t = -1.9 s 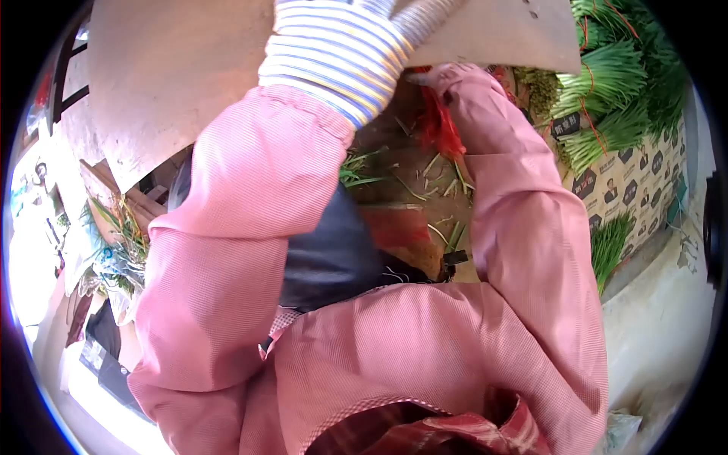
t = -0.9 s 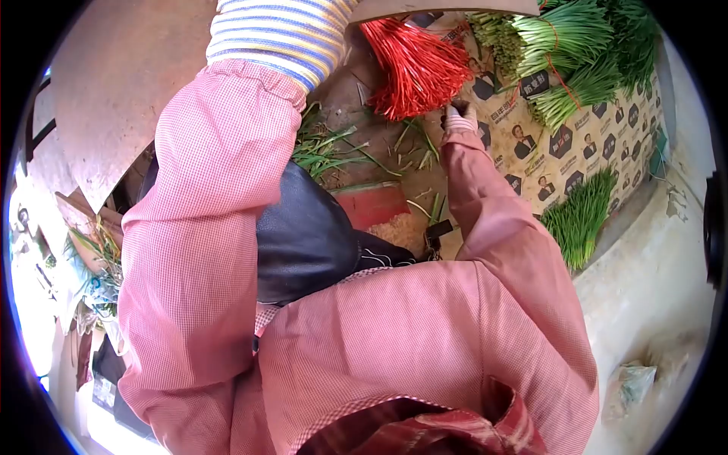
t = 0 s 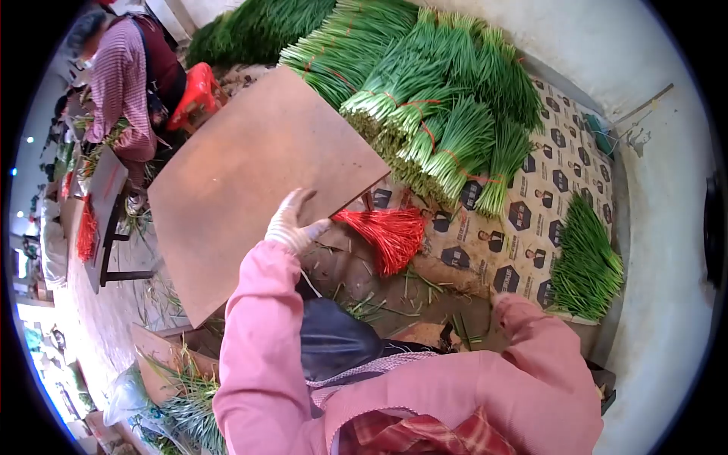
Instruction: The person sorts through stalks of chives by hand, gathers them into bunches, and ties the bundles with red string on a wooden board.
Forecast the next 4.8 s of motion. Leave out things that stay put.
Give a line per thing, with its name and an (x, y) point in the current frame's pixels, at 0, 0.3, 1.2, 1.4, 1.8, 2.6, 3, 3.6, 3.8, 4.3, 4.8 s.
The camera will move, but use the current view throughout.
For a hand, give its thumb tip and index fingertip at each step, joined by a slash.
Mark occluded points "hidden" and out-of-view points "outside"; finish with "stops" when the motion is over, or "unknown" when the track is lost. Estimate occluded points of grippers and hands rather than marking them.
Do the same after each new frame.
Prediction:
single red string: hidden (294, 260) (201, 220) (206, 265) (191, 326) stops
gathered bunch of chives: hidden hidden hidden hidden (212, 427) (220, 432) (235, 447) outside outside (251, 445) (252, 453)
left hand: (326, 224)/(314, 190) (208, 360)/(193, 349) (262, 419)/(251, 413) (286, 433)/(274, 427) (296, 440)/(285, 435) (248, 435)/(247, 429) (245, 432)/(241, 428) outside outside (258, 428)/(256, 423) (241, 448)/(244, 438)
right hand: (483, 305)/(482, 301) (318, 218)/(309, 215) (216, 236)/(208, 210) (198, 270)/(188, 260) (229, 405)/(218, 397) (252, 422)/(252, 417) (254, 432)/(257, 427) (295, 398)/(285, 380) (240, 436)/(246, 431) (260, 430)/(264, 427) (256, 446)/(258, 445)

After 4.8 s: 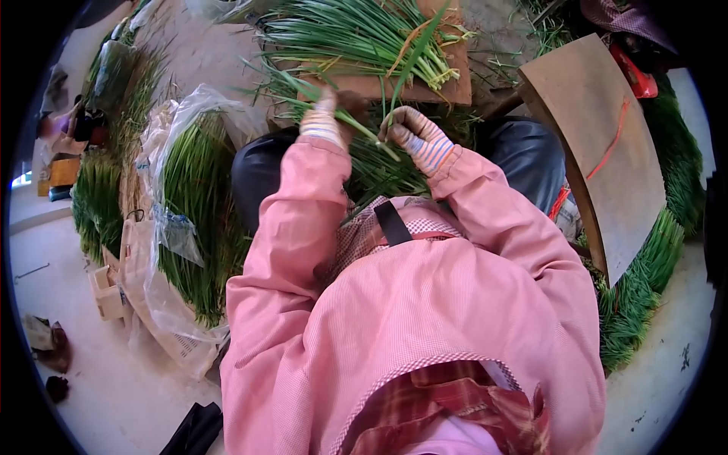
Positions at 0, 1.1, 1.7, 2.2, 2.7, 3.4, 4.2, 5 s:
gathered bunch of chives: (318, 100) (297, 87) (332, 113) (357, 81) (232, 60) (343, 91) (124, 115) (320, 104)
left hand: (328, 84)/(350, 91) (328, 74)/(322, 67) (355, 97)/(358, 105) (393, 96)/(388, 101) (287, 51)/(279, 58) (385, 110)/(378, 116) (169, 81)/(176, 82) (364, 107)/(368, 107)
right hand: (391, 128)/(387, 128) (457, 26)/(466, 25) (447, 104)/(442, 104) (399, 121)/(396, 116) (425, 181)/(436, 168) (397, 133)/(392, 133) (425, 118)/(428, 103) (452, 78)/(452, 77)

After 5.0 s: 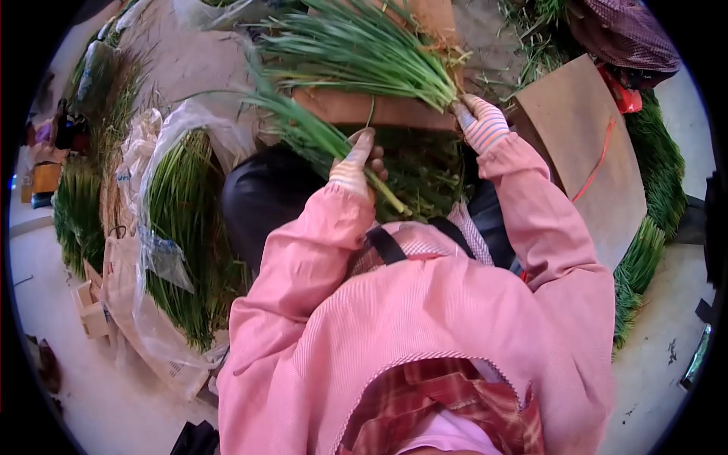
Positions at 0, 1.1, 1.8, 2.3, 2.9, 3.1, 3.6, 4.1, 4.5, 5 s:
gathered bunch of chives: (318, 131) (276, 123) (343, 136) (238, 144) (258, 149) (271, 142) (341, 136) (289, 124) (193, 126) (265, 135)
left hand: (365, 136)/(368, 135) (332, 130)/(334, 131) (380, 149)/(384, 149) (303, 128)/(301, 118) (300, 135)/(300, 135) (319, 131)/(319, 135) (379, 149)/(379, 148) (350, 140)/(340, 137) (243, 107)/(242, 95) (317, 128)/(314, 126)
right hand: (451, 106)/(450, 104) (461, 100)/(459, 112) (402, 207)/(398, 199) (434, 97)/(436, 89) (537, 42)/(536, 46) (565, 28)/(556, 31) (401, 198)/(401, 186) (384, 174)/(388, 171) (433, 101)/(436, 90) (448, 81)/(443, 86)

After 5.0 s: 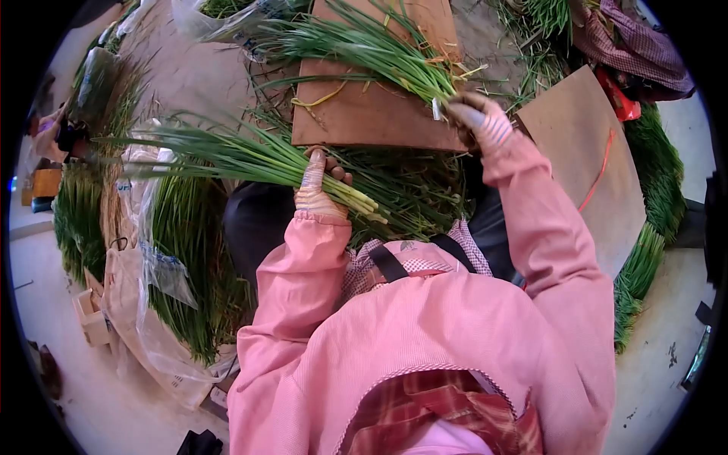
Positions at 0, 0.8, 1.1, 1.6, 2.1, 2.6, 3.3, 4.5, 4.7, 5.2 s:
gathered bunch of chives: (267, 159) (351, 144) (320, 146) (306, 127) (292, 177) (287, 172) (333, 165) (144, 215) (215, 171) (277, 135)
left hand: (320, 152)/(316, 150) (395, 168)/(392, 180) (372, 162)/(371, 172) (362, 140)/(362, 147) (332, 173)/(335, 172) (331, 171)/(335, 169) (382, 183)/(386, 183) (180, 216)/(170, 184) (245, 163)/(238, 130) (304, 146)/(310, 137)
right hand: (450, 105)/(445, 108) (399, 182)/(398, 183) (391, 172)/(391, 178) (417, 171)/(412, 177) (486, 82)/(490, 68) outside (389, 196)/(390, 189) (443, 161)/(445, 149) (404, 182)/(413, 160) (464, 82)/(468, 77)

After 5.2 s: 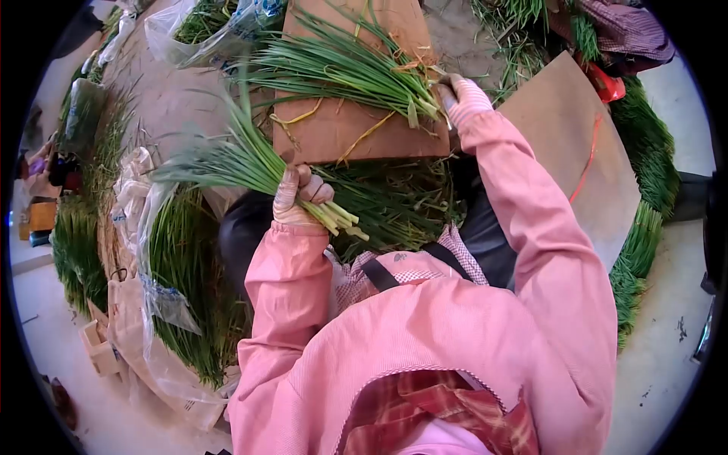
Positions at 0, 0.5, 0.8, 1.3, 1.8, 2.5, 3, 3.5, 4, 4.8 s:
gathered bunch of chives: (256, 165) (219, 175) (243, 188) (316, 179) (306, 172) (312, 184) (290, 170) (234, 170) (261, 176) (299, 185)
left hand: (284, 173)/(288, 163) (274, 172)/(271, 155) (280, 184)/(283, 171) (366, 191)/(359, 186) (358, 180)/(353, 182) (365, 199)/(355, 195) (353, 181)/(336, 173) (284, 159)/(278, 144) (296, 191)/(303, 158) (349, 195)/(353, 188)
right hand: (440, 87)/(444, 81) (448, 23)/(453, 19) (437, 87)/(434, 98) (397, 208)/(395, 199) (381, 197)/(387, 198) (402, 205)/(395, 220) (379, 204)/(378, 209) (427, 124)/(431, 113) (510, 29)/(509, 16) (409, 182)/(411, 175)

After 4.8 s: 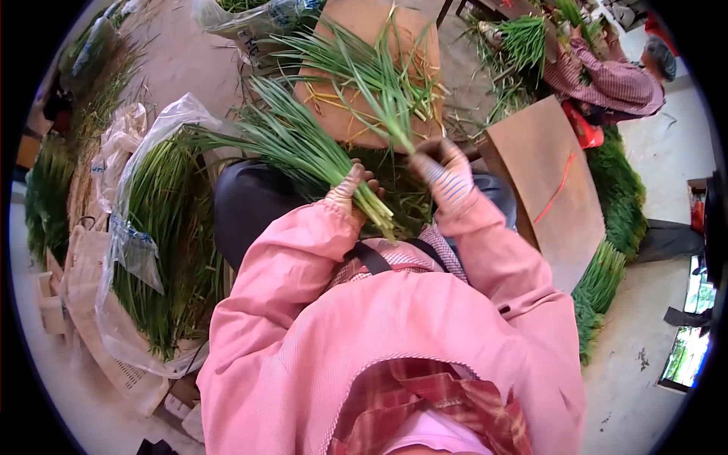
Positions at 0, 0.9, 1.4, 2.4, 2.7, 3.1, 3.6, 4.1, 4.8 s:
gathered bunch of chives: (309, 150) (276, 122) (259, 142) (266, 103) (271, 122) (264, 124) (244, 124) (245, 126) (233, 107)
small sprig of chives: hidden hidden hidden (388, 71) (388, 71) (378, 74) (386, 77) (414, 63) outside
left hand: (354, 167)/(357, 165) (316, 128)/(314, 119) (314, 146)/(307, 133) (331, 121)/(311, 98) (308, 130)/(307, 122) (317, 141)/(302, 124) (300, 133)/(281, 116) (297, 133)/(278, 112) (327, 129)/(308, 99)
right hand: (416, 158)/(417, 154) (416, 108)/(422, 102) (573, 4)/outside (428, 120)/(426, 115) (430, 99)/(433, 95) (416, 106)/(426, 100) (443, 108)/(443, 100) (468, 82)/(466, 77) (590, 11)/(594, 10)

